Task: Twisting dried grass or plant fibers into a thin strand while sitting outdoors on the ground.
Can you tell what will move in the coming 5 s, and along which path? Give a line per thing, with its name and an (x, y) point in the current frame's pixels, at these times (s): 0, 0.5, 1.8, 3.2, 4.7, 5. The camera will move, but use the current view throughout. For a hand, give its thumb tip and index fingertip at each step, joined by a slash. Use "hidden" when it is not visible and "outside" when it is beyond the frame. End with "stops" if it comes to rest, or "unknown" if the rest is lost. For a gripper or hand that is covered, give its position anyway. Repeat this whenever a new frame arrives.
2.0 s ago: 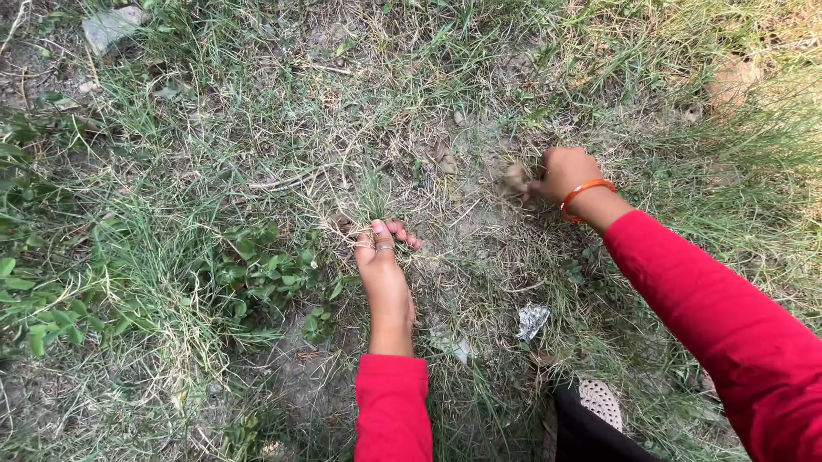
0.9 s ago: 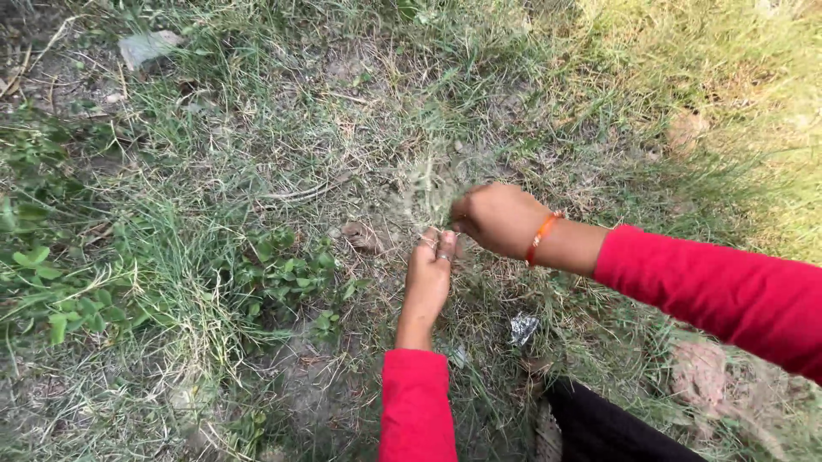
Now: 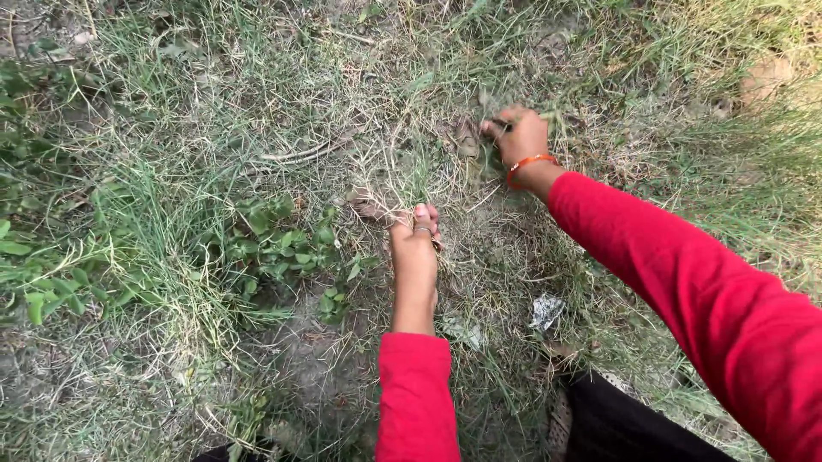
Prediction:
bundle of pale dry grass stems: (401, 177) (393, 177) (363, 174) (346, 167) (165, 173) (180, 208)
left hand: (420, 205)/(439, 218) (413, 203)/(431, 214) (382, 236)/(412, 241) (357, 229)/(389, 235) (170, 297)/(120, 268) (181, 296)/(127, 275)
right hand: (481, 128)/(497, 114) (483, 171)/(479, 171) (453, 381)/(445, 310) (415, 247)/(405, 266) (155, 228)/(179, 201) (134, 245)/(141, 181)

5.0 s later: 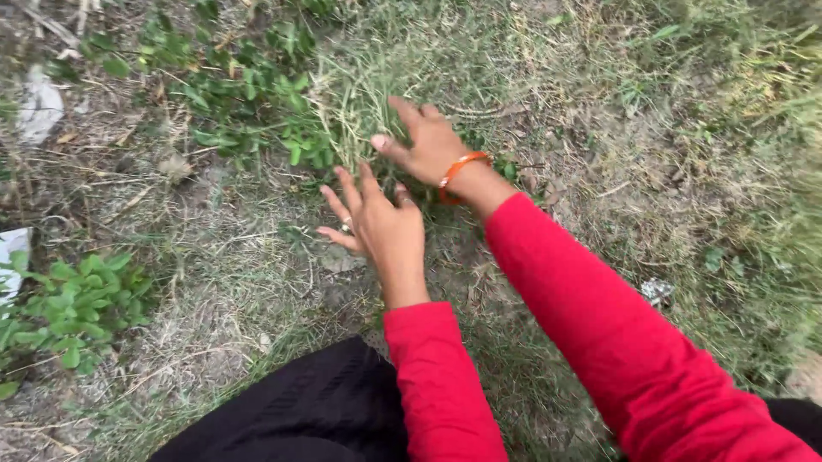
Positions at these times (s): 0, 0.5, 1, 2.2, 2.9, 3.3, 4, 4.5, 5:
bunch of green grass blades: hidden hidden (534, 305) (629, 252) (540, 239) (529, 239) (558, 292) (419, 288) (220, 348)
left hand: (401, 191)/(366, 164) (510, 186)/(519, 154) (520, 248)/(528, 237) (622, 261)/(621, 274) (531, 252)/(530, 267) (523, 251)/(525, 266) (558, 270)/(570, 279) (409, 268)/(417, 260) (227, 359)/(227, 358)
right hand: (379, 144)/(394, 101) (595, 291)/(571, 281) (532, 306)/(529, 296) (617, 277)/(606, 275) (536, 321)/(543, 318) (560, 308)/(552, 314) (564, 276)/(569, 272) (459, 300)/(464, 287) (353, 308)/(337, 299)

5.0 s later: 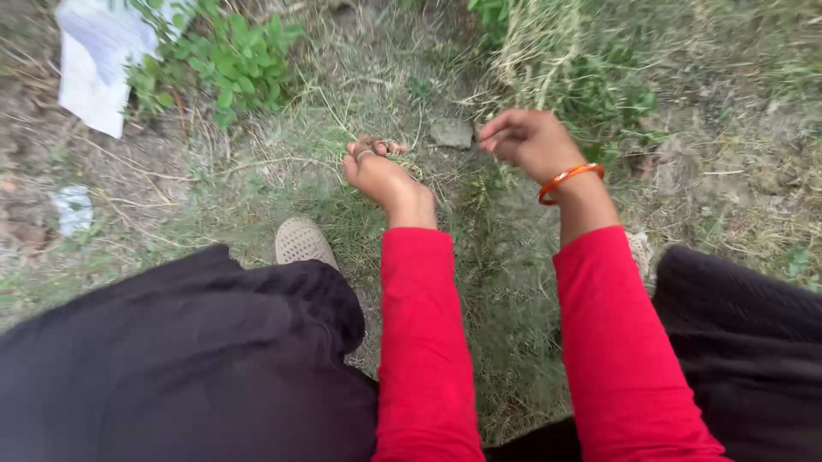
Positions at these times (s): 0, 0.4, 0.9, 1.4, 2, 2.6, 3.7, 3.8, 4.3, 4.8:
bunch of green grass blades: (360, 135) (282, 137) (357, 117) (376, 95) (368, 125) (387, 101) (400, 109) (441, 116) (402, 126) (334, 119)
left hand: (358, 148)/(362, 146) (275, 134)/(290, 135) (354, 124)/(368, 131) (381, 104)/(395, 118) (374, 129)/(386, 131) (391, 105)/(404, 116) (402, 118)/(415, 125) (432, 117)/(450, 127) (401, 133)/(410, 132) (337, 128)/(350, 132)
right hand: (493, 151)/(484, 135) (415, 191)/(398, 146) (410, 152)/(417, 162) (438, 83)/(439, 89) (423, 149)/(417, 134) (388, 210)/(392, 203) (441, 102)/(449, 108) (456, 129)/(460, 132) (434, 144)/(429, 129) (449, 108)/(445, 92)

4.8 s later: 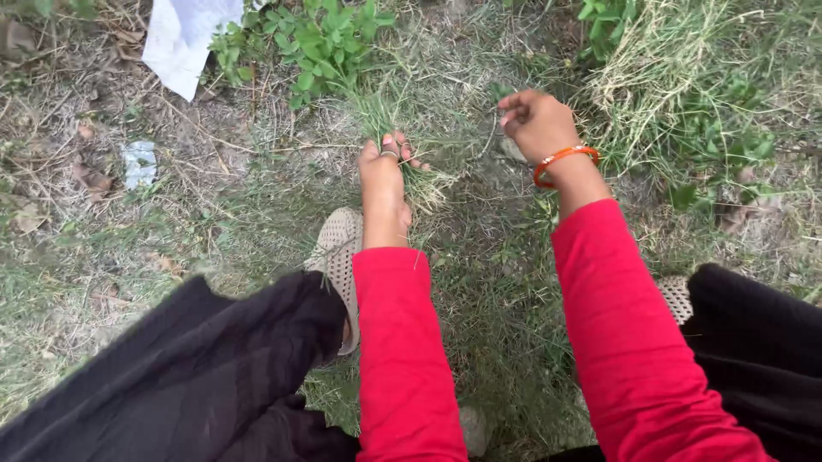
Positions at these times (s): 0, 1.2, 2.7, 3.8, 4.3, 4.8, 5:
bunch of green grass blades: (385, 126) (404, 150) (471, 115) (684, 62) (670, 69) stops
left hand: (388, 135)/(401, 141) (406, 154)/(418, 159) (476, 118)/(488, 138) (444, 171)/(444, 156) (403, 152)/(406, 136) (433, 148)/(434, 133) (431, 147)/(434, 134)
right hand: (506, 124)/(503, 107) (463, 117)/(461, 119) (491, 140)/(495, 126) (660, 103)/(692, 66) (516, 139)/(495, 120) (453, 121)/(450, 116) (461, 111)/(464, 119)

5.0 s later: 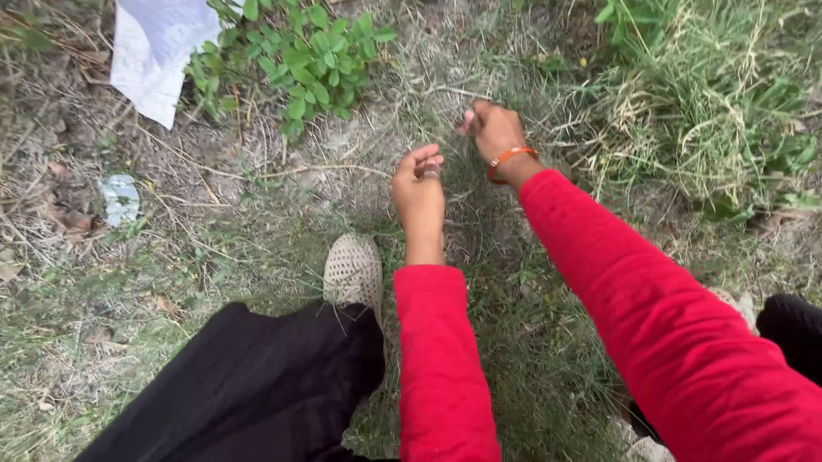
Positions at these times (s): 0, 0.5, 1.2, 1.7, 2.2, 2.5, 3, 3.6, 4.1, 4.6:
small tuft of grass: (460, 126) (494, 165) (661, 60) hidden hidden hidden hidden hidden hidden hidden
tuft of green grass: hidden hidden hidden hidden (447, 208) (450, 195) (460, 173) (685, 91) hidden hidden
left hand: (431, 161)/(433, 146) (453, 160)/(454, 146) (413, 168)/(416, 150) (332, 168)/(332, 149) (380, 152)/(380, 133) (403, 162)/(406, 143) (389, 156)/(390, 135) (404, 136)/(406, 117) (446, 139)/(446, 122) (418, 154)/(414, 135)
right hand: (461, 116)/(464, 124) (499, 169)/(500, 181) (625, 95)/(663, 59) (453, 200)/(431, 196) (447, 219)/(448, 227) (451, 199)/(450, 214) (472, 186)/(468, 198) (707, 108)/(705, 115) (633, 72)/(640, 15) (439, 90)/(424, 51)

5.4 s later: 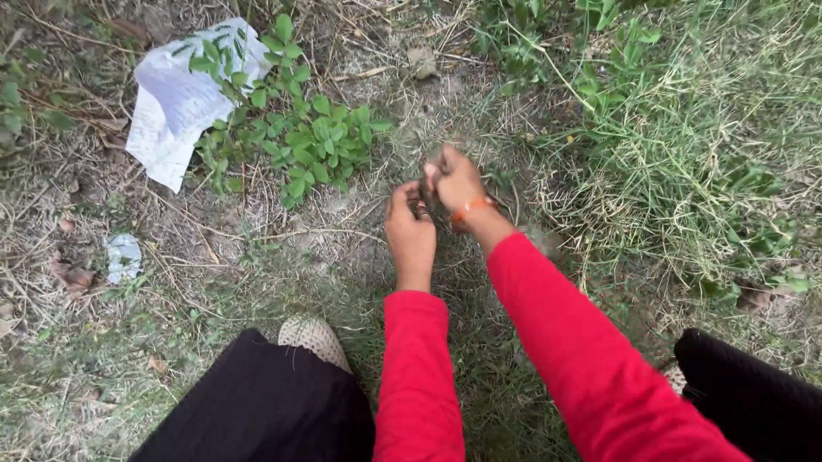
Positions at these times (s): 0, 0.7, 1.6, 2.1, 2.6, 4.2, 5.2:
left hand: (417, 205)/(413, 182) (506, 194)/(515, 196) (533, 215)/(529, 202) (446, 278)/(443, 251) (455, 283)/(460, 259) (556, 299)/(574, 278) (497, 262)/(514, 272)
right hand: (426, 161)/(427, 165) (529, 169)/(535, 156) (699, 133)/(734, 78) (548, 221)/(552, 179) (498, 306)/(500, 289) unknown

